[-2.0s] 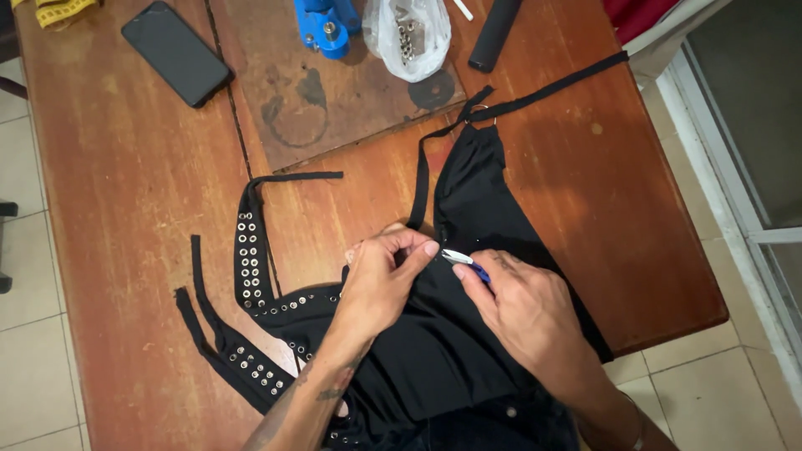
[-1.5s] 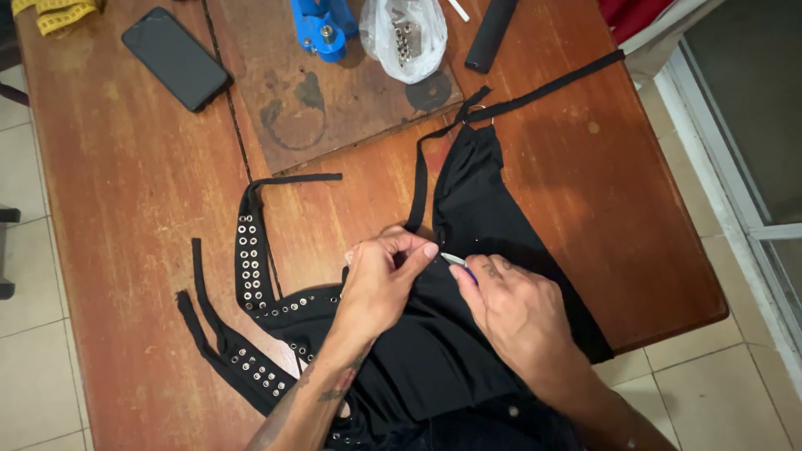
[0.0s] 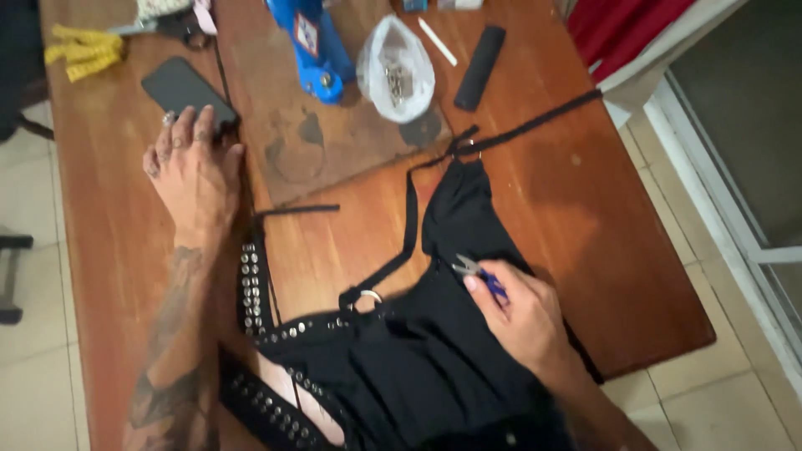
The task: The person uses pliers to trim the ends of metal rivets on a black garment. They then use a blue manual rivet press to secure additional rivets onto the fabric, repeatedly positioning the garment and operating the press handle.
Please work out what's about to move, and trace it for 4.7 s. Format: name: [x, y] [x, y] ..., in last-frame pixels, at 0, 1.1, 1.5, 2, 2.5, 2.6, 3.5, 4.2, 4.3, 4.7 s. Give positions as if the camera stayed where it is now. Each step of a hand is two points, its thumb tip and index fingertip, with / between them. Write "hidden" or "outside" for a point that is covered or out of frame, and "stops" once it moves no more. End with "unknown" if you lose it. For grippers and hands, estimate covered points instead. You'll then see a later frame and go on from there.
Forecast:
black garment with eyelets: [414, 351] [414, 351] [457, 336] [420, 342] [419, 331] [425, 330] [420, 345] stops
purple-handled snips: [482, 276] [501, 279] [528, 231] [482, 209] [478, 215] [475, 216] [461, 257] stops
black smartphone: [188, 95] [114, 30] stops
left hand: [240, 153]/[209, 109] [167, 98]/[180, 79] [408, 357]/[405, 327] [333, 339]/[322, 305] [421, 238]/[413, 239] [424, 239]/[418, 237] [426, 251]/[420, 232] stops
right hand: [468, 282]/[477, 268] [489, 281]/[486, 272] [521, 241]/[520, 221] [474, 212]/[474, 213] [479, 217]/[463, 223] [477, 219]/[462, 223] [453, 263]/[466, 260] [446, 270]/[464, 268] stops

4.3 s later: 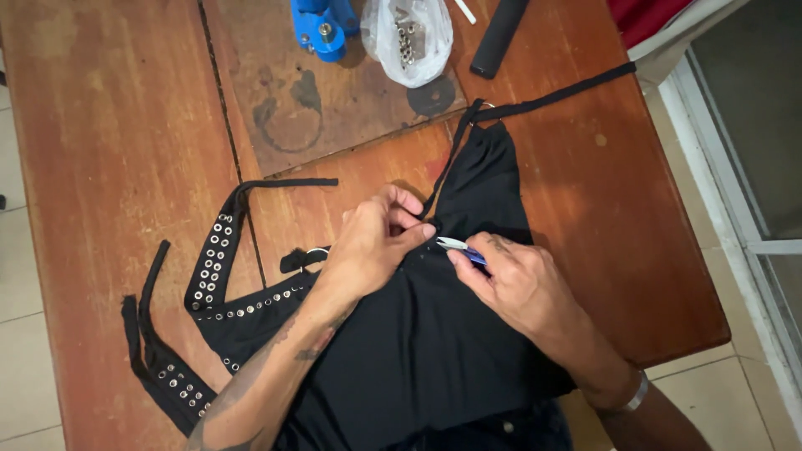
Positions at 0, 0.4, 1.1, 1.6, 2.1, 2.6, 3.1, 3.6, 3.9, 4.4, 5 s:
black garment with eyelets: [420, 332] [419, 331] [416, 331] [416, 331] [420, 325] [421, 324] [421, 325] [419, 323] [419, 324] [411, 332] [381, 340]
purple-handled snips: [464, 249] [464, 250] [458, 250] [468, 246] [482, 231] [474, 234] [471, 234] [464, 237] [476, 231] [559, 205] [585, 205]
left hand: [432, 235]/[420, 216] [432, 235]/[421, 215] [432, 234]/[416, 212] [429, 225]/[417, 210] [432, 226]/[413, 197] [430, 226]/[414, 200] [432, 228]/[414, 200] [432, 227]/[414, 200] [428, 225]/[413, 200] [314, 324]/[303, 277] [276, 341]/[247, 302]
right hand: [451, 258]/[470, 256] [451, 257]/[468, 256] [452, 256]/[471, 254] [455, 250]/[473, 248] [467, 234]/[480, 232] [460, 239]/[476, 240] [458, 238]/[475, 242] [456, 240]/[472, 239] [464, 236]/[477, 233] [549, 220]/[558, 198] [435, 287]/[416, 244]

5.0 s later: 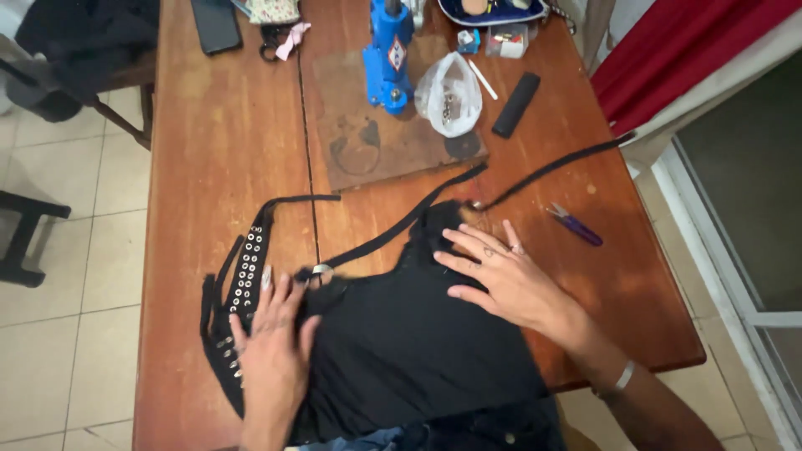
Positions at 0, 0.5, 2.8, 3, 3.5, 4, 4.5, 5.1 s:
black garment with eyelets: [401, 338] [149, 398] hidden outside [373, 435] [556, 274] [489, 299] [471, 312]
plastic bag of rivets: [449, 96] [449, 96] [299, 209] [297, 192] stops
left hand: [317, 322]/[299, 286] [30, 379]/[3, 378] unknown
right hand: [454, 284]/[441, 249] [423, 201]/[415, 170] [298, 245]/[279, 205] [285, 376]/[264, 329] [718, 275]/[702, 254] outside [573, 199]/[568, 183] [500, 370]/[495, 357]

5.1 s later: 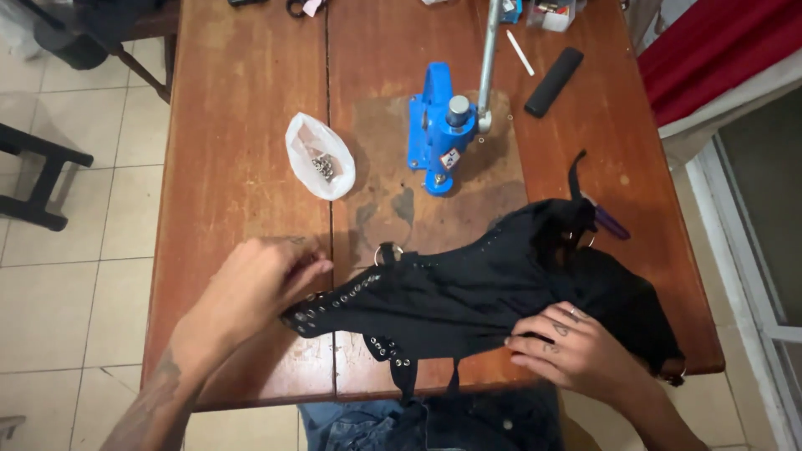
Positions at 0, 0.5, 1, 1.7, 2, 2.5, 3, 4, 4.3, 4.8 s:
black garment with eyelets: [489, 294] [465, 301] [455, 296] [441, 306] [436, 309] stops
plastic bag of rivets: [321, 158] [321, 158] [321, 158] [293, 141] [287, 138] [275, 144] [277, 137] [277, 134] [263, 123] [279, 133]
left hand: [328, 268]/[314, 275] [413, 268]/[415, 247] [400, 250]/[396, 238] [398, 257]/[394, 245] stops
right hand: [512, 356]/[507, 343] [455, 261]/[451, 230] [392, 223]/[380, 207] [309, 159]/[307, 158] [299, 150]/[303, 153] [291, 155]/[289, 149] [292, 153]/[287, 143] [296, 139]/[285, 139] [276, 141]/[278, 139] [290, 143]/[292, 146]

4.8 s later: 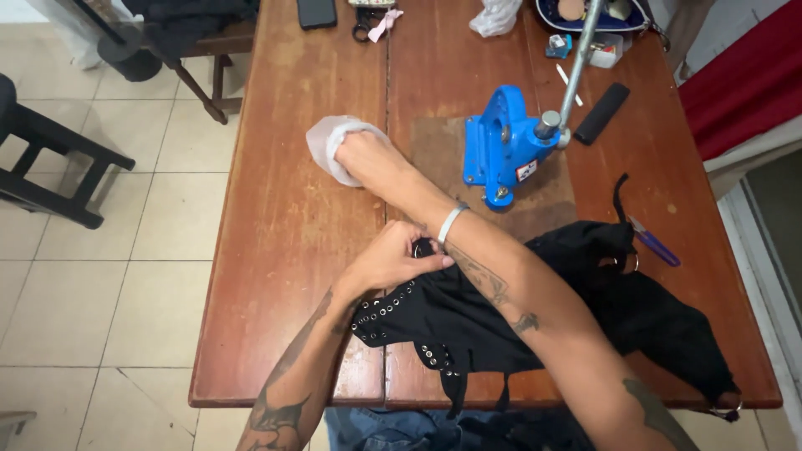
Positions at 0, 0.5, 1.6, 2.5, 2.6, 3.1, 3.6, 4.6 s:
black garment with eyelets: [482, 323] [481, 322] [506, 307] [524, 305] [521, 296] [518, 271] [515, 272] [529, 268]
plastic bag of rivets: [337, 148] [331, 146] [363, 140] stops
left hand: [452, 263]/[441, 256] [450, 264]/[441, 256] [452, 267]/[455, 251] [488, 235]/[485, 214] [493, 221]/[487, 203] [491, 185]/[486, 176] [479, 187]/[475, 186] [499, 196]/[498, 184]
right hand: [343, 158]/[344, 161] [341, 153]/[341, 151] [503, 187]/[510, 189] [503, 232]/[500, 227] [506, 217]/[505, 213] [500, 179]/[503, 182] [495, 180]/[500, 185] [541, 170]/[555, 151]

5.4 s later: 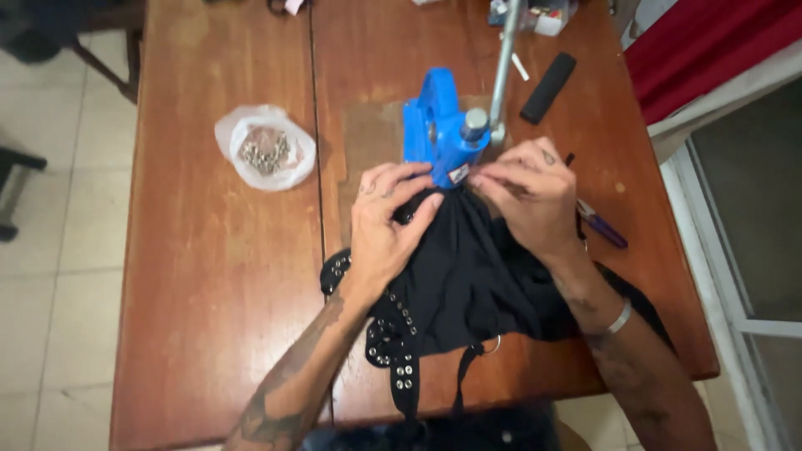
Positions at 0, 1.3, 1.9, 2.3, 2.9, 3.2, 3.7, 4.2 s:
black garment with eyelets: [470, 276] [465, 283] [467, 280] [474, 284] [475, 279] [474, 294] [453, 255] [454, 258]
blue manual rivet press: [446, 129] [446, 129] [446, 129] [446, 129] [450, 136] [520, 165] [475, 160] [483, 163]
left hand: [442, 199]/[439, 185] [446, 203]/[439, 181] [444, 208]/[439, 180] [443, 211]/[436, 175] outside [785, 162]/[797, 43] outside/[591, 439] outside/[576, 429]
right hand: [476, 174]/[480, 173] [443, 195]/[455, 184] [445, 195]/[454, 184] [444, 198]/[451, 186] [449, 194]/[454, 186] [452, 194]/[466, 196] [453, 196]/[454, 181] [452, 195]/[451, 174]

